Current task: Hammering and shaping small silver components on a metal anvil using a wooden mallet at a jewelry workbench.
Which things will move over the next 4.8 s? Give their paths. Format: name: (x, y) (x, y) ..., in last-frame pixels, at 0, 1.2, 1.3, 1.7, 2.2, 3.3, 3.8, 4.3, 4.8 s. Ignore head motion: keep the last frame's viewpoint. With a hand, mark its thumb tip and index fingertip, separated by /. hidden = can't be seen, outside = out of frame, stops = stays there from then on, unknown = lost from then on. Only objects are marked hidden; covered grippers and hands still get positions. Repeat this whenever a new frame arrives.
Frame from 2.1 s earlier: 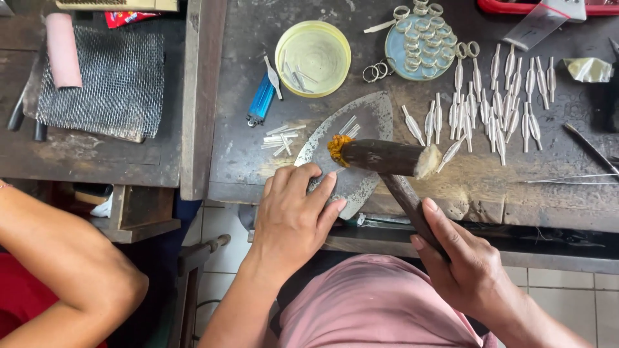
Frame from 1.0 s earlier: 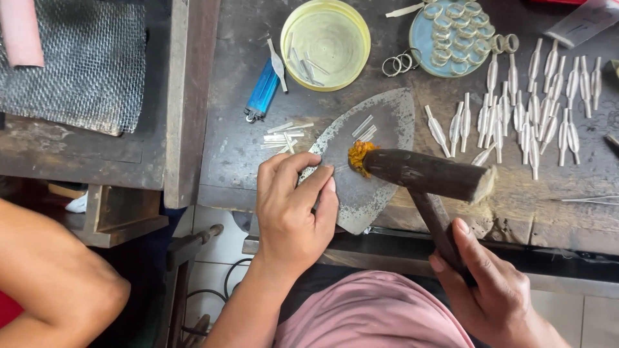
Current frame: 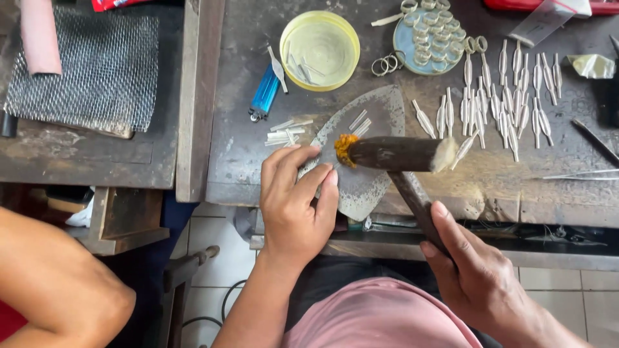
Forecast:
wooden mallet with orange-wrapped tip: (401, 176) (385, 182) (394, 178) (388, 177) (423, 168) (396, 189) (417, 169) (407, 175) (382, 144)
small flat silver strip: (327, 168) hidden hidden hidden (345, 157) hidden (352, 155) (372, 196) (391, 236)
left hand: (329, 171)/(330, 168) (313, 163)/(317, 160) (316, 161)/(319, 160) (319, 159)/(322, 159) (336, 163)/(338, 169) (318, 166)/(319, 168) (352, 182)/(347, 166) (337, 210)/(351, 203) (385, 234)/(392, 235)
right hand: (432, 254)/(441, 211) (423, 247)/(427, 205) (429, 243)/(433, 200) (425, 242)/(429, 198) (442, 238)/(463, 200) (430, 248)/(434, 207) (438, 240)/(459, 199) (431, 245)/(451, 201) (396, 238)/(424, 179)

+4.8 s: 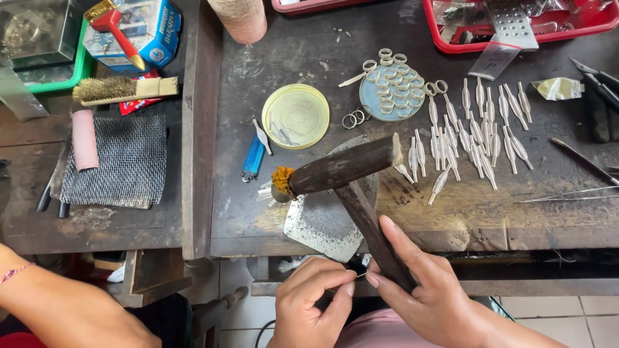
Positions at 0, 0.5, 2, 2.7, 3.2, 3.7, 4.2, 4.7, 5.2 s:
wooden mallet with orange-wrapped tip: (348, 191) (340, 189) (367, 223) (296, 230) (299, 237) (339, 180) (361, 206) (361, 216) (364, 214)
small flat silver strip: (360, 276) (362, 282) hidden hidden hidden (352, 260) (320, 211) stops
left hand: (351, 277)/(356, 277) (354, 287)/(358, 290) (311, 219)/(301, 235) (324, 254)/(320, 268) (331, 260)/(319, 234) (345, 262)/(347, 265) (311, 215)/(307, 226) (314, 217)/(303, 232) (314, 217)/(304, 231)
right hand: (372, 277)/(387, 220) (371, 277)/(384, 220) (415, 281)/(404, 243) (358, 272)/(357, 247) (366, 264)/(364, 247) (362, 260)/(386, 215) (410, 274)/(404, 234) (409, 281)/(400, 242) (412, 280)/(404, 240)

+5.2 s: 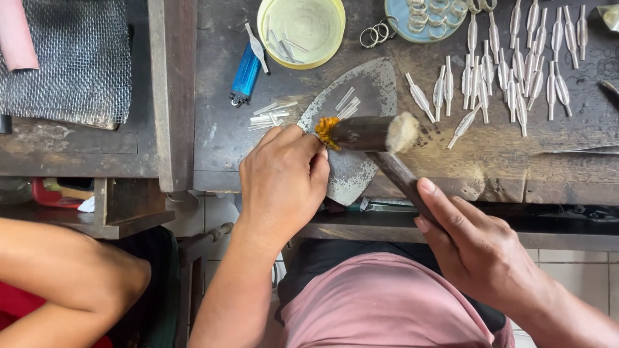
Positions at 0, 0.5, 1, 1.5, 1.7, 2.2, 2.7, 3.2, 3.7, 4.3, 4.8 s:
wooden mallet with orange-wrapped tip: (379, 153) (406, 145) (404, 149) (378, 156) (375, 154) (366, 168) (389, 152) (405, 147) (376, 155) (367, 163) (341, 130)
small flat silver strip: (330, 145) (330, 144) hidden hidden hidden hidden (335, 148) (330, 144) (316, 150) (321, 150) (326, 150)
left hand: (320, 152)/(308, 168) (316, 150)/(316, 155) (315, 155)/(318, 154) (310, 158)/(312, 155) (309, 158)/(311, 155) (301, 159)/(304, 158) (326, 149)/(323, 155) (318, 146)/(315, 148) (299, 150)/(302, 149) (297, 151)/(300, 150) (317, 157)/(312, 147)
right hand: (424, 228)/(425, 184) (436, 221)/(451, 183) (435, 221)/(447, 186) (419, 225)/(420, 186) (418, 226)/(419, 184) (412, 233)/(411, 195) (425, 227)/(435, 190) (435, 222)/(449, 185) (416, 219)/(418, 181) (411, 227)/(411, 188) (413, 206)/(403, 152)

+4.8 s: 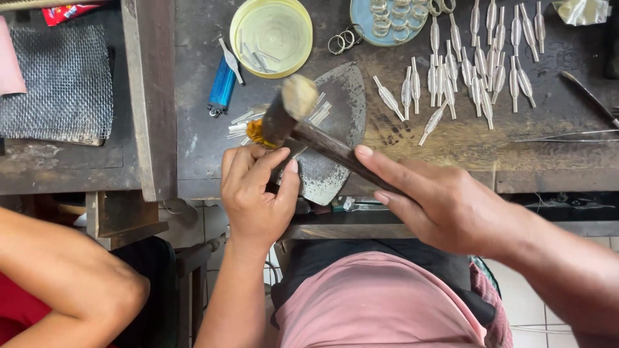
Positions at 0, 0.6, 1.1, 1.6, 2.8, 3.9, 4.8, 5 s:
wooden mallet with orange-wrapped tip: (309, 133) (365, 49) (360, 57) (358, 58) (358, 57) (365, 56) (361, 62) (361, 71)
small flat silver strip: (299, 153) (308, 150) (306, 139) (313, 134) (271, 110) hidden (254, 114) (254, 114)
small flat silver strip: (318, 101) (318, 101) (318, 101) (318, 101) (318, 101) (315, 100) (313, 145) (313, 145)
left hand: (291, 160)/(286, 151) (300, 161)/(297, 176) (306, 152)/(308, 153) (314, 138)/(309, 145) (265, 123)/(270, 110) (306, 101)/(312, 95) (327, 163)/(315, 150) (318, 167)/(305, 152)
right hand: (383, 202)/(366, 150) (412, 162)/(417, 89) (409, 166)/(411, 98) (411, 165)/(407, 98) (407, 164)/(409, 96) (409, 162)/(413, 94) (403, 167)/(409, 100) (408, 169)/(420, 109)

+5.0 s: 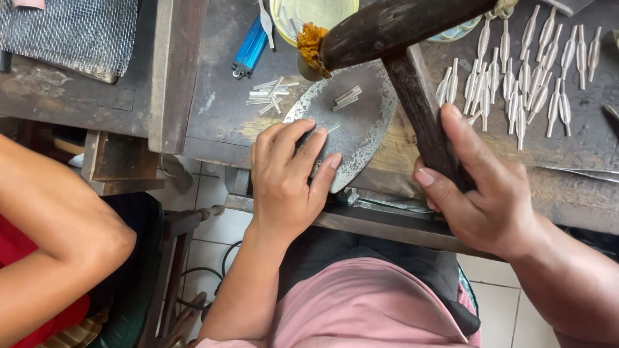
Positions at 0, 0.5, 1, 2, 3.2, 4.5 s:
wooden mallet with orange-wrapped tip: (402, 60) (408, 149) (392, 149) (372, 153) (397, 82) (395, 144)
small flat silver strip: (332, 130) (327, 135) (320, 140) hidden (366, 210) (336, 132)
left hand: (335, 152)/(324, 134) (323, 157)/(318, 146) (311, 153)/(308, 144) (293, 154)/(298, 145) (356, 211)/(357, 206) (323, 129)/(313, 149)
right hand: (426, 173)/(456, 112) (423, 232)/(440, 197) (414, 229)/(427, 193) (404, 230)/(411, 191) (384, 210)/(426, 137) (430, 223)/(440, 178)

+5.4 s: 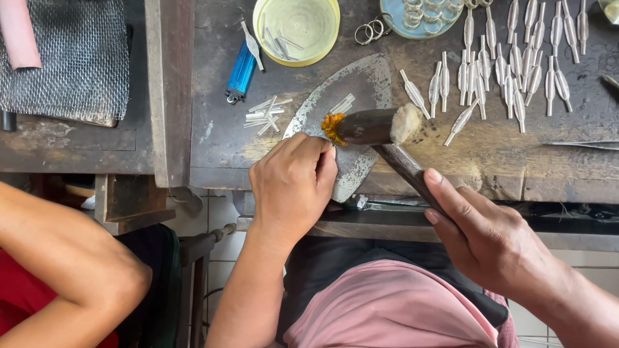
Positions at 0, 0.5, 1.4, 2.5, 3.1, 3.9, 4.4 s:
wooden mallet with orange-wrapped tip: (385, 146) (421, 128) (421, 132) (375, 106) (386, 145) (405, 137) (413, 137)
small flat silver strip: (333, 146) (334, 146) hidden hidden hidden (319, 141) (331, 147)
left hand: (324, 145)/(319, 161) (315, 146)/(312, 154) (346, 194)/(341, 188) (347, 208)/(346, 210) (310, 144)/(301, 166) (297, 150)/(299, 172) (334, 169)/(329, 164)
right hand: (435, 221)/(432, 176) (451, 213)/(467, 172) (448, 219)/(469, 178) (399, 217)/(421, 154) (436, 221)/(438, 178) (443, 218)/(456, 177) (445, 218)/(459, 178)

